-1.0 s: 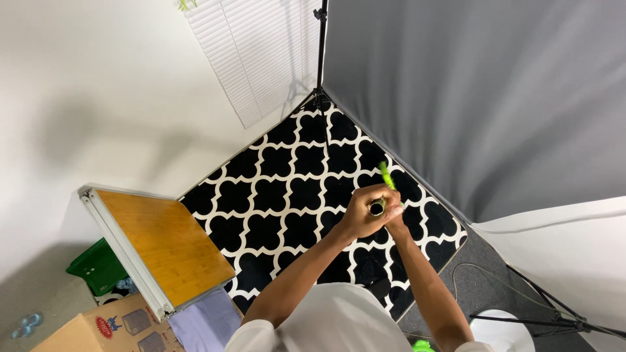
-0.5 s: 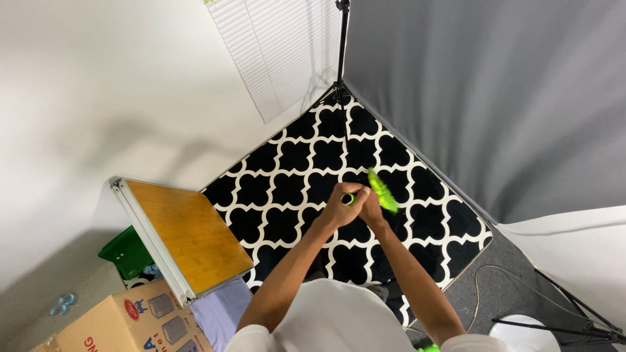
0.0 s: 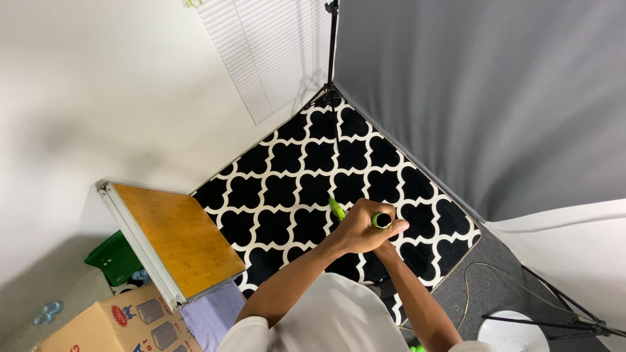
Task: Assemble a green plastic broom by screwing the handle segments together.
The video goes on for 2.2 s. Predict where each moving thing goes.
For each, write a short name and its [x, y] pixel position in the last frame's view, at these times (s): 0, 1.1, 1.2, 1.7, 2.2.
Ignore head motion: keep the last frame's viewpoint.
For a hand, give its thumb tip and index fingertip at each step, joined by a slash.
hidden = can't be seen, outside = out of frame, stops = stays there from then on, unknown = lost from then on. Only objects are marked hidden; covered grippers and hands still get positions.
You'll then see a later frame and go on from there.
green plastic broom: [352, 215] [396, 238] [401, 217] [348, 204] [349, 214]
left hand: [406, 226]/[393, 234] [428, 230]/[409, 229] [417, 214]/[403, 224] [372, 203]/[369, 221] [415, 218]/[404, 243]
right hand: [365, 205]/[349, 210] [386, 220]/[388, 220] [388, 216]/[393, 215] [343, 209]/[358, 216] [363, 196]/[372, 198]

